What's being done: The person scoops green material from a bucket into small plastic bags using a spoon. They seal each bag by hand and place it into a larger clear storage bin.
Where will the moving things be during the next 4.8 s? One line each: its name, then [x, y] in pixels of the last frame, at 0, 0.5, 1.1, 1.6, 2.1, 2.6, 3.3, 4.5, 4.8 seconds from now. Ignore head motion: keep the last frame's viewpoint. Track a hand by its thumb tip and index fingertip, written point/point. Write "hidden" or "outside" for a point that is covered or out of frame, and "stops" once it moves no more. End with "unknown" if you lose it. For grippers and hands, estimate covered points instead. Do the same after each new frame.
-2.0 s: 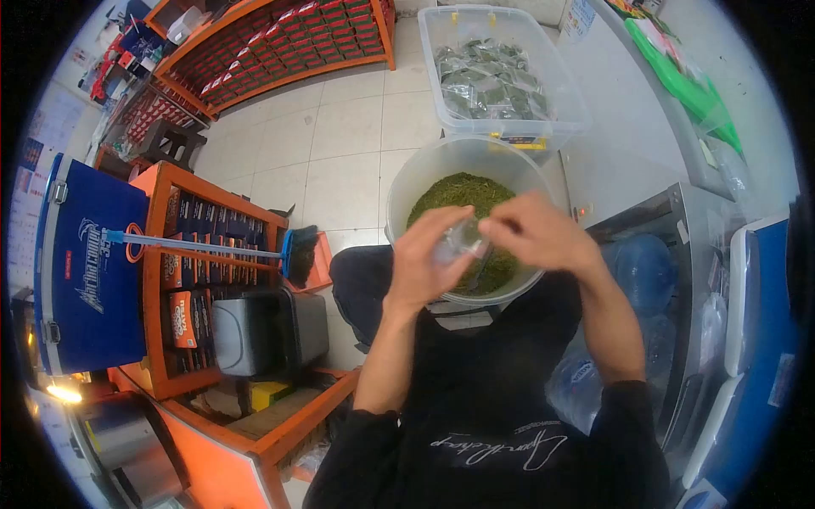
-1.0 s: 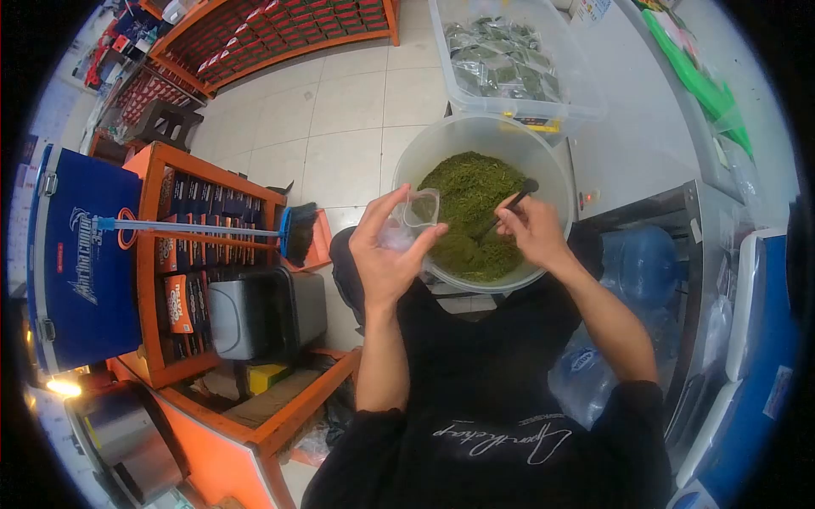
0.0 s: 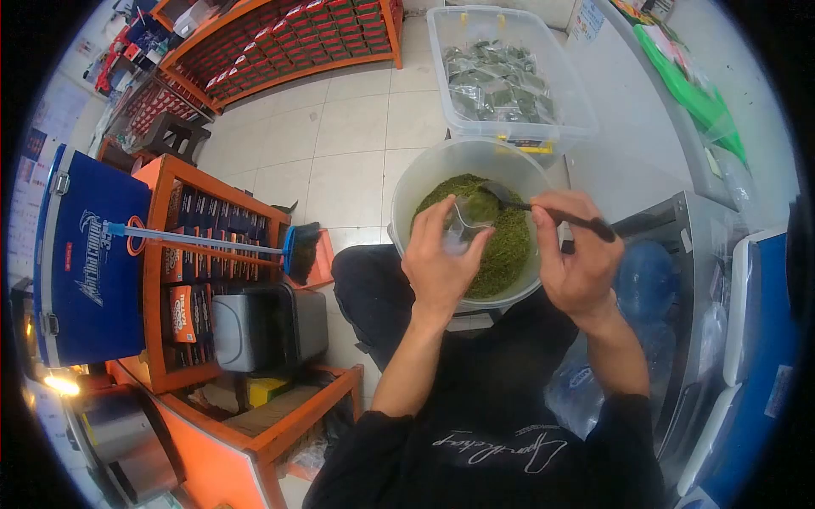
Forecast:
black long-handled spoon: [545, 210] [498, 232] hidden hidden [482, 234] [482, 234] hidden hidden hidden
bunch of empty plastic bags: [452, 242] [436, 240] [453, 265] [461, 266] [440, 263] [449, 244] [465, 259] [452, 254] [460, 254]
small clear zip bag: [475, 215] [451, 217] [482, 232] [491, 234] [464, 223] hidden hidden hidden hidden
small clear zip bag: hidden hidden hidden hidden hidden hidden [477, 220] [485, 238] [486, 242]
left hand: [487, 228]/[452, 197] [469, 221]/[437, 201] [471, 228]/[471, 226] [478, 230]/[477, 228] [445, 214]/[443, 214] [473, 227]/[444, 188] [487, 253]/[476, 211] [475, 232]/[470, 227] [485, 247]/[477, 242]
right hand: [539, 209]/[541, 200] [515, 236]/[515, 221] [502, 226]/[503, 192] [488, 229]/[492, 184] [513, 214]/[519, 200] [517, 178]/[506, 143] [488, 213]/[483, 211] [531, 174]/[540, 174] [487, 244]/[499, 245]

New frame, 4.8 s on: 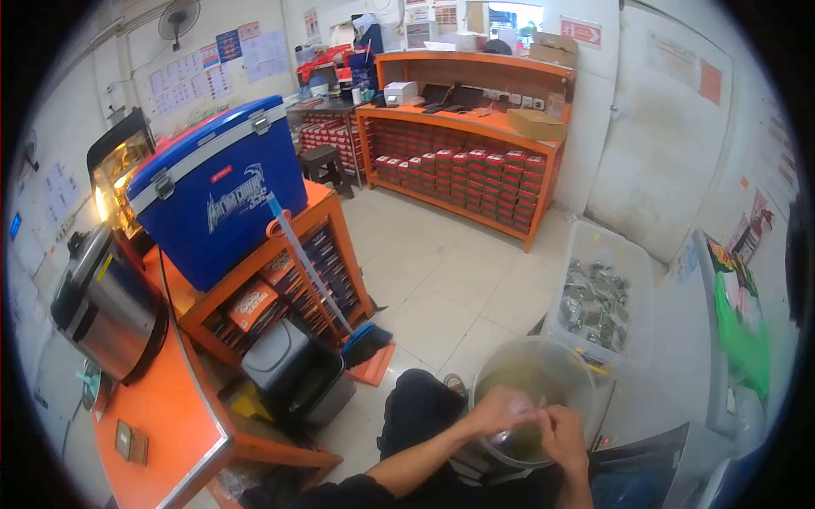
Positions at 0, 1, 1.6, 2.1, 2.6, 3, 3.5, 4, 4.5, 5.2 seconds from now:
black long-handled spoon: hidden hidden [511, 414] [563, 405] [599, 396] [578, 399] hidden hidden hidden hidden
bunch of empty plastic bags: [514, 412] [509, 402] [468, 384] [484, 388] [523, 400] [509, 394] [511, 396] [509, 413] [510, 416] [514, 423]
small clear zip bag: [536, 412] [527, 399] [491, 378] [511, 382] [542, 393] [528, 380] [535, 392] [538, 404] [540, 414] hidden
left hand: [534, 414]/[530, 410] [528, 409]/[537, 379] [496, 394]/[494, 358] [508, 395]/[512, 365] [546, 402]/[543, 372] [533, 390]/[522, 369] [535, 398]/[532, 377] [531, 396]/[530, 396] [533, 407]/[531, 406] [536, 424]/[534, 394]
right hand: [537, 413]/[542, 418] [543, 398]/[543, 408] [517, 413]/[515, 411] [562, 396]/[554, 400] [590, 389]/[595, 382] [575, 398]/[578, 388] [552, 399]/[555, 390] [549, 403]/[567, 379] [539, 407]/[553, 384] [525, 404]/[531, 392]

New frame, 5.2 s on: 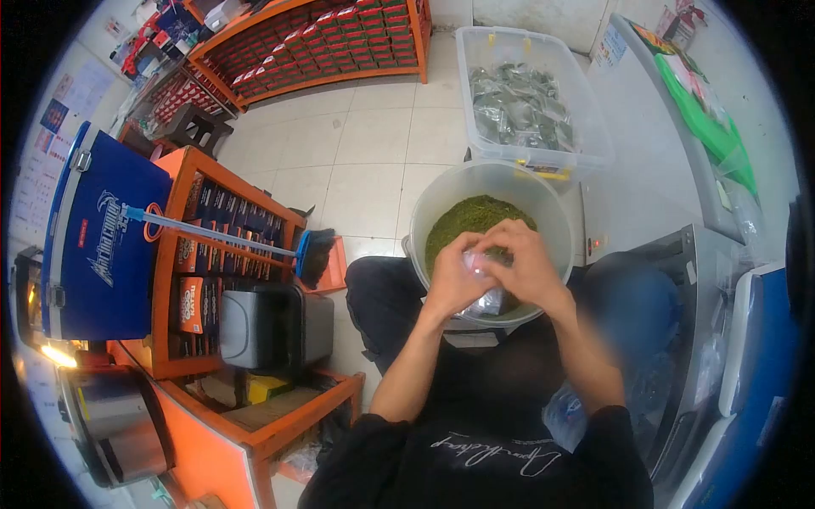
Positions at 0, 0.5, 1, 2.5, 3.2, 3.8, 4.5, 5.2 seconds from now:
black long-handled spoon: hidden [512, 252] [512, 252] [512, 252] [500, 249] [534, 234] [566, 228] [482, 224]
bunch of empty plastic bags: [481, 282] [477, 294] [473, 265] [421, 265] [394, 260] [416, 258] [466, 251] [457, 259]
small clear zip bag: hidden [526, 226] [514, 263] [449, 243] [425, 246] [447, 239] [494, 232] [497, 254]
left hand: [508, 276]/[489, 238] [498, 291]/[503, 278] [504, 267]/[500, 268] [462, 271]/[445, 225] [437, 262]/[412, 224] [454, 255]/[433, 220] [500, 245]/[475, 213] [486, 244]/[481, 247]
right hand: [480, 259]/[481, 240] [544, 204]/[543, 199] [514, 249]/[516, 240] [475, 237]/[478, 240] [509, 245]/[505, 238] [536, 223]/[531, 227] [563, 228]/[566, 221] [518, 250]/[521, 231]

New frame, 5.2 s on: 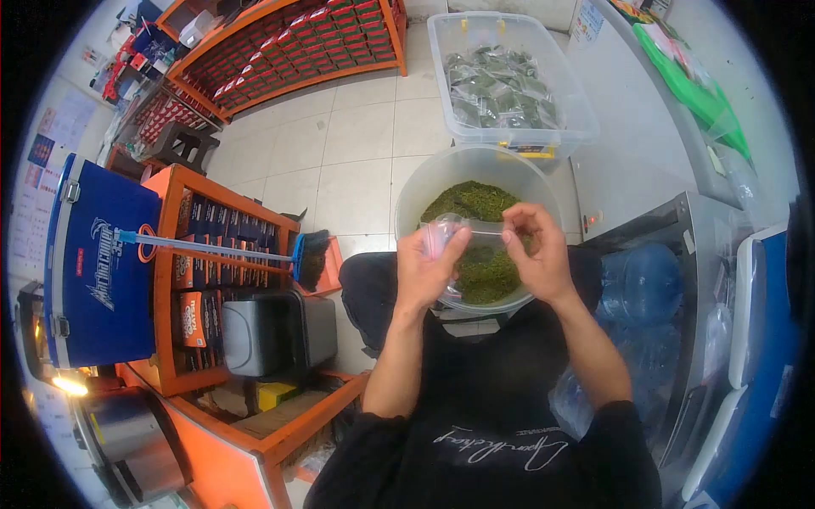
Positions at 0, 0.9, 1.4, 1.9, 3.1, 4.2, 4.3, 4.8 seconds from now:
bunch of empty plastic bags: [441, 248] [447, 233] [462, 219] [476, 207] [485, 278] [389, 251] [384, 254] [372, 247]
small clear zip bag: hidden hidden hidden hidden [512, 275] [419, 239] [412, 243] [394, 234]
right hand: [503, 233]/[503, 214] [527, 146]/[541, 130] unknown

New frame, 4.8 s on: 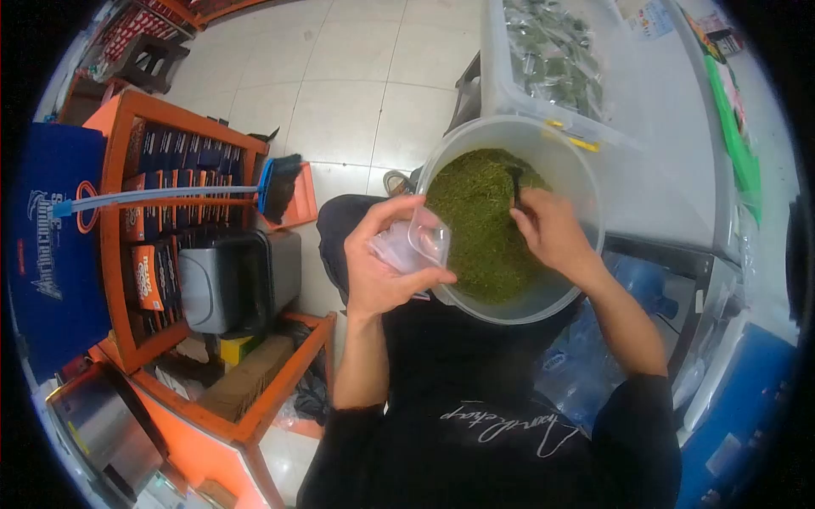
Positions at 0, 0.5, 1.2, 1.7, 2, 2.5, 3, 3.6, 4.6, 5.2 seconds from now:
black long-handled spoon: [517, 197] [527, 226] [630, 267] hidden hidden hidden hidden hidden hidden hidden
bunch of empty plastic bags: [396, 249] [405, 266] [506, 248] [492, 254] [478, 269] [491, 274] [498, 263] [483, 270] [497, 257] [440, 261]
small clear zip bag: [429, 235] [453, 244] [536, 231] [527, 251] [531, 263] [542, 267] [571, 210] hidden hidden hidden
small clear zip bag: hidden hidden hidden hidden hidden hidden hidden [563, 253] [528, 241] [488, 251]
left hand: [447, 261]/[421, 195] [453, 259]/[438, 213] [534, 243]/[520, 206] [529, 251]/[518, 219] [519, 249]/[514, 246] [532, 254]/[525, 249] [537, 251]/[528, 229] [525, 254]/[523, 236] [518, 252]/[510, 257] [490, 264]/[481, 223]
right hand: [518, 209]/[518, 207] [513, 230]/[508, 226] [614, 257]/[622, 247] [552, 264]/[558, 252] [557, 260]/[570, 241] [547, 260]/[569, 219] [571, 217]/[584, 199] [581, 228]/[585, 215] [547, 252]/[551, 255] [507, 221]/[506, 213]

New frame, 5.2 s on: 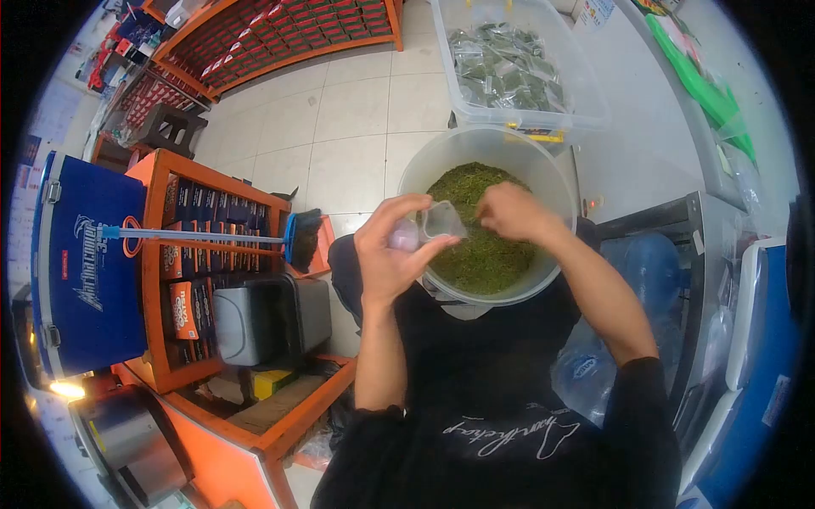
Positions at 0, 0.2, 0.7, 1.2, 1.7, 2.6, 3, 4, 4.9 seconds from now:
black long-handled spoon: hidden hidden [476, 204] [500, 224] [571, 183] [496, 253] [496, 253] [496, 253] hidden
bunch of empty plastic bags: [404, 235] [378, 238] [369, 248] [397, 241] [446, 234] [421, 233] [424, 231] [450, 253] [460, 258]
small clear zip bag: [442, 221] [413, 217] [402, 222] [431, 216] [475, 213] [448, 206] [451, 208] [500, 231] [507, 248]
left hand: [449, 234]/[427, 198] [424, 234]/[394, 197] [403, 234]/[382, 198] [436, 232]/[413, 196] [476, 226]/[455, 194] [454, 219]/[431, 194] [457, 222]/[437, 200] [488, 239]/[474, 214] [489, 241]/[487, 242]
right hand: [483, 217]/[483, 211] [455, 211]/[456, 211] [495, 216]/[496, 211] [497, 222]/[491, 226] [578, 176]/[568, 171] [574, 246]/[573, 214] [558, 295]/[565, 262] [519, 240]/[519, 226] [502, 241]/[510, 201]

